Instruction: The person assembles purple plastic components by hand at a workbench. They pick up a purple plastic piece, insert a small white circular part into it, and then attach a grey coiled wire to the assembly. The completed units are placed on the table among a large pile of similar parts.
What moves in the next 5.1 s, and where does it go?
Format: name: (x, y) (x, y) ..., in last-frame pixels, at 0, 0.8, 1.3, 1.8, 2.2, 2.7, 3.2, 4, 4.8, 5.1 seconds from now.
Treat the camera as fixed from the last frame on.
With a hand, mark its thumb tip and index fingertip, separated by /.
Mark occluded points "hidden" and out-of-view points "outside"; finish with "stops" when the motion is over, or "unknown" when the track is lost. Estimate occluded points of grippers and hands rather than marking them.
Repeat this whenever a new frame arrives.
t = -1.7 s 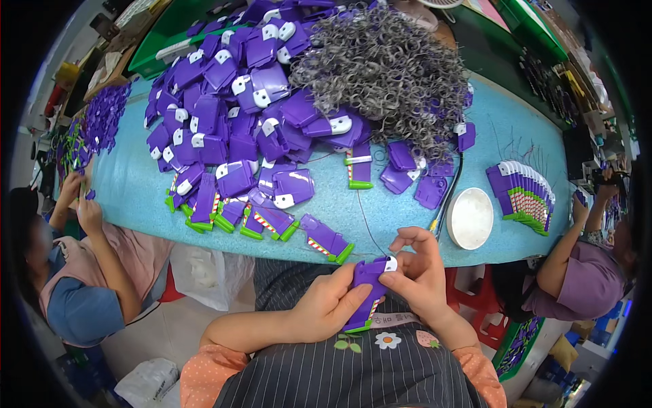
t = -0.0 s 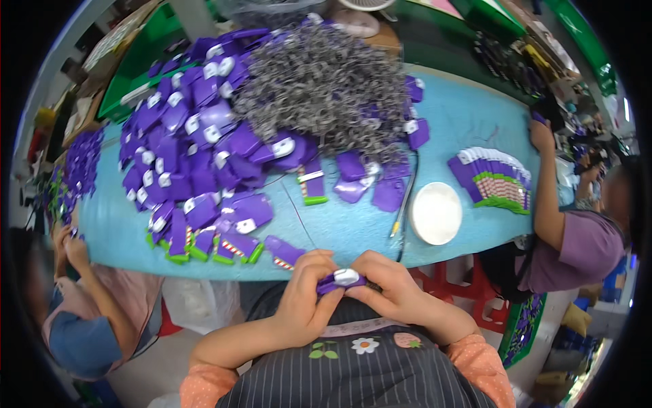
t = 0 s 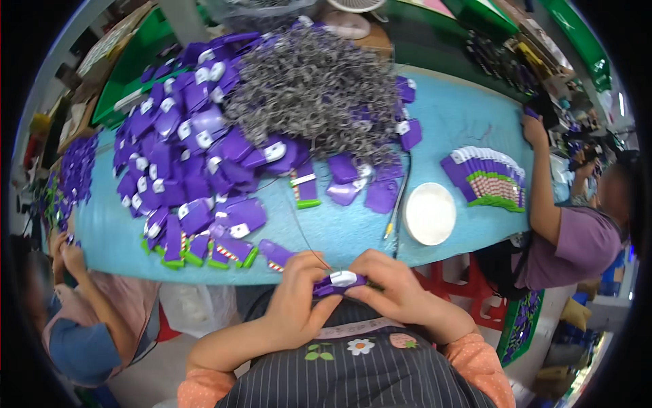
assembled purple toy wing: (339, 284) (450, 181) stops
purple plastic base plate: hidden (339, 303) (301, 260) (241, 263) (286, 252) (313, 272) (309, 275) (325, 294) (301, 268) (306, 267)
purple cover with white corner: (241, 217) (344, 304) (337, 268) (353, 220) stops
purple wing tip with green edge: (276, 255) (276, 255) (276, 255) (293, 243) (300, 288) (302, 309) (313, 307) hidden (312, 299) (319, 297)
left hand: (337, 295)/(327, 274) (331, 301)/(329, 273) (291, 273)/(295, 254) (236, 270)/(245, 253) (281, 260)/(297, 243) (306, 273)/(321, 272) (310, 291)/(314, 267) (322, 304)/(327, 280) (307, 285)/(305, 264) (309, 281)/(312, 255)
right hand: (351, 295)/(351, 278) (354, 340)/(310, 276) (327, 287)/(342, 237) (317, 264)/(315, 240) (334, 290)/(320, 285) (333, 246)/(326, 231) (334, 266)/(335, 258) (329, 267)/(334, 266) (319, 271)/(312, 254) (330, 266)/(328, 251)

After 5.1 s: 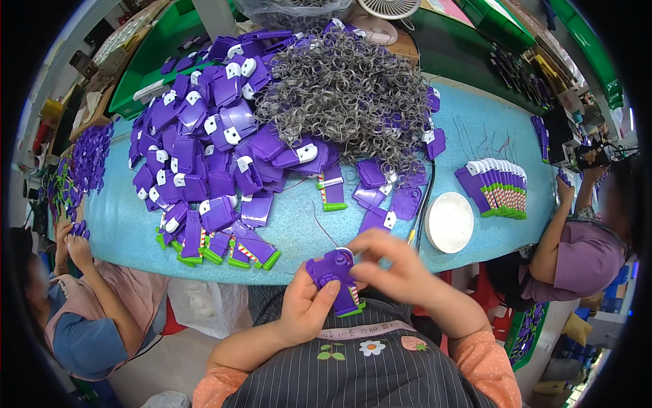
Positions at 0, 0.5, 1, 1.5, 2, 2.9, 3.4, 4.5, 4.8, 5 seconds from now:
purple plastic base plate: (330, 269) (315, 271) (324, 277) (361, 274) (363, 278) (347, 279) (350, 275) (333, 290) (335, 298) hidden
purple cover with white corner: (377, 221) (377, 221) (377, 221) (377, 221) (377, 221) (377, 221) (377, 221) (383, 235) (349, 295) (348, 298)
purple wing tip with green edge: (346, 300) (332, 306) (339, 311) (361, 313) (360, 311) hidden hidden (337, 326) (344, 330) (345, 332)
grey coiled wire spring: hidden (414, 206) (450, 225) (380, 262) (379, 275) hidden hidden (343, 278) hidden hidden
left hand: (333, 284)/(336, 258) (320, 284)/(320, 258) (324, 291)/(330, 267) (359, 292)/(368, 261) (361, 298)/(371, 272) (346, 292)/(343, 267) (347, 288)/(346, 264) (337, 312)/(340, 279) (347, 317)/(352, 282) (350, 319)/(355, 284)
right hand: (354, 269)/(352, 254) (414, 208)/(419, 201) (463, 228)/(465, 227) (397, 268)/(393, 265) (393, 281)/(389, 278) (363, 279)/(359, 262) (365, 274)/(356, 257) (384, 251)/(391, 234) (362, 290)/(352, 275) (359, 293)/(350, 277)

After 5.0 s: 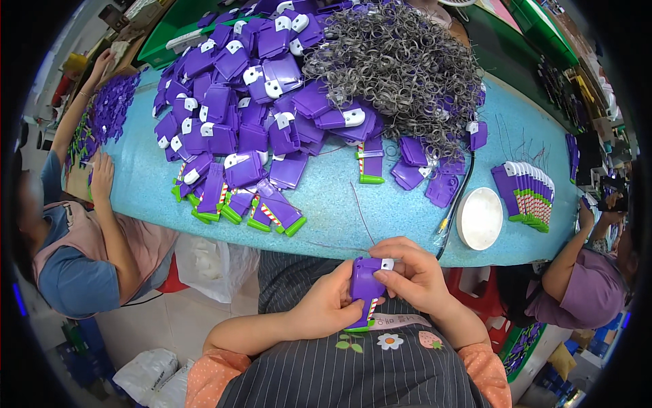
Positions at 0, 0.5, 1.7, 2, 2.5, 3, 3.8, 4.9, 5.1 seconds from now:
purple cover with white corner: (370, 278) (373, 273) (364, 251) (383, 261) (515, 182) (508, 176) stops
purple wing tip with green edge: (361, 314) (360, 309) (384, 274) (410, 270) (471, 235) (518, 202) stops
purple plastic base plate: hidden hidden hidden hidden hidden (368, 247) (271, 213) (360, 250) (350, 242)
purple cover with white corner: (283, 133) (283, 133) (283, 133) (283, 133) (281, 137) (378, 243) (386, 217) stops
purple wing tip with green edge: (282, 211) (282, 211) (282, 211) (282, 211) (282, 211) (282, 211) (294, 212) (350, 292) (361, 283)
left hand: (367, 301)/(377, 265) (367, 284)/(373, 270) (363, 253)/(365, 240) (385, 276)/(378, 249) (282, 183)/(278, 164) (365, 272)/(371, 228) (260, 216)/(278, 210) (358, 257)/(368, 251) (350, 255)/(359, 232)
right hand: (381, 275)/(374, 257) (383, 273)/(387, 253) (381, 275)/(385, 270) (393, 273)/(396, 265) (513, 186)/(525, 182) (368, 268)/(384, 213) (320, 229)/(320, 211) (400, 208)/(394, 189) (393, 251)/(398, 239)

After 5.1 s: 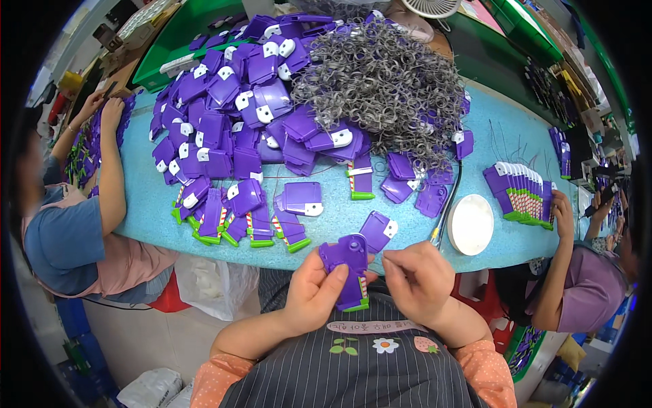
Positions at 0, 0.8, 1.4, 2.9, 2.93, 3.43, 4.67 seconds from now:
purple plastic base plate: (344, 256) (358, 273) (354, 272) (359, 254) (360, 256) (359, 263) (375, 259)
purple wing tip with green edge: (354, 294) (354, 300) (354, 304) (368, 293) (367, 295) (354, 299) (375, 299)
grey coiled wire spring: hidden hidden hidden hidden hidden (423, 191) (413, 259)
left hand: (344, 269)/(352, 247) (361, 284)/(364, 262) (353, 285)/(361, 264) (360, 270)/(364, 253) (361, 272)/(367, 256) (356, 276)/(365, 258) (371, 277)/(383, 251)
right hand: (385, 262)/(389, 251) (383, 263)/(387, 254) (378, 264)/(388, 261) (381, 263)/(372, 251) (384, 264)/(376, 253) (425, 190)/(435, 188) (426, 261)/(426, 257)

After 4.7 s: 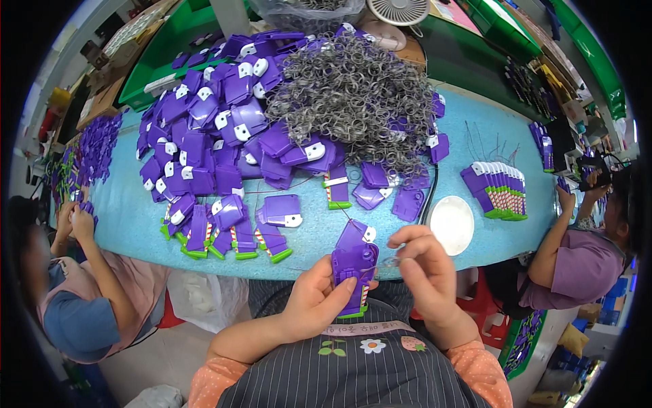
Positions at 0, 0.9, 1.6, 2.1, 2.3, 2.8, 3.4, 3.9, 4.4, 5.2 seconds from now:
purple plastic base plate: (354, 264) (333, 286) hidden hidden hidden hidden hidden hidden hidden hidden
purple cover with white corner: (356, 235) (352, 248) (347, 293) (347, 291) (349, 289) (336, 274) (357, 290) (481, 230) (486, 177) (472, 181)
purple wing tip with green edge: (354, 302) (336, 324) (344, 331) (342, 322) (353, 308) (361, 288) (418, 273) (469, 256) (477, 233) (484, 205)
grey coiled wire spring: (390, 262) (343, 275) hidden hidden hidden hidden hidden hidden hidden hidden
purple cover with white corner: (281, 211) (281, 211) (281, 211) (281, 211) (281, 211) (281, 211) (281, 211) (285, 211) (322, 256) (361, 242)
left hand: (352, 282)/(362, 256) (334, 302)/(340, 278) (348, 309)/(353, 284) (343, 301)/(346, 287) (347, 300)/(351, 285) (332, 277)/(332, 265) (358, 291)/(353, 281) (291, 236)/(283, 201) (315, 262)/(321, 238) (282, 259)/(283, 243)
right hand: (404, 264)/(404, 260) (353, 253)/(366, 233) (355, 291)/(351, 274) (358, 285)/(363, 279) (357, 295)/(366, 287) (356, 298)/(360, 290) (363, 287)/(365, 273) (491, 227)/(496, 221) (478, 179)/(493, 166) (360, 263)/(367, 216)

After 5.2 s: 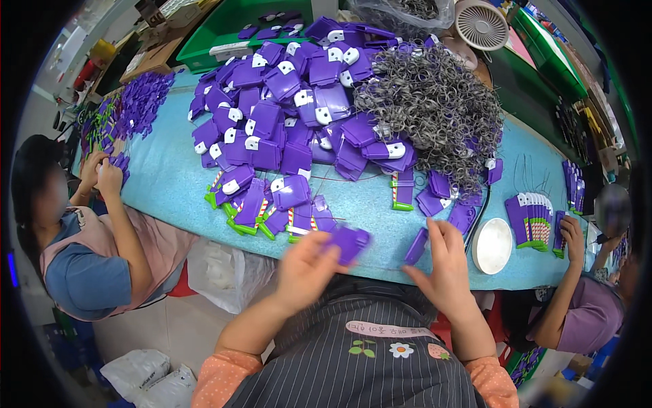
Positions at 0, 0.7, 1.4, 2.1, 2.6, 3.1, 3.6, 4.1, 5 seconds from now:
purple plastic base plate: (346, 245) (341, 229) (391, 282) (372, 278) (391, 289) (417, 310) (400, 273) (384, 262) (365, 251)
purple cover with white corner: (417, 246) (427, 234) stops
purple wing tip with green edge: (301, 221) (391, 229) (373, 318) (370, 313) (389, 328) (388, 319) (388, 309) (387, 299) (371, 288)
left hand: (337, 249)/(340, 234) (334, 225)/(341, 224) (392, 285)/(400, 279) (368, 290)/(384, 272) (390, 305)/(401, 287) (404, 318)/(422, 298) (395, 285)/(401, 262) (384, 277)/(390, 259) (368, 261)/(371, 242)
right hand: (409, 266)/(428, 222) (399, 256)/(406, 245) (430, 223)/(410, 218) (402, 283)/(407, 284) (418, 288)/(425, 291) (435, 265)/(434, 266) (408, 278)/(407, 258) (398, 272)/(396, 253) (427, 229)/(433, 228)

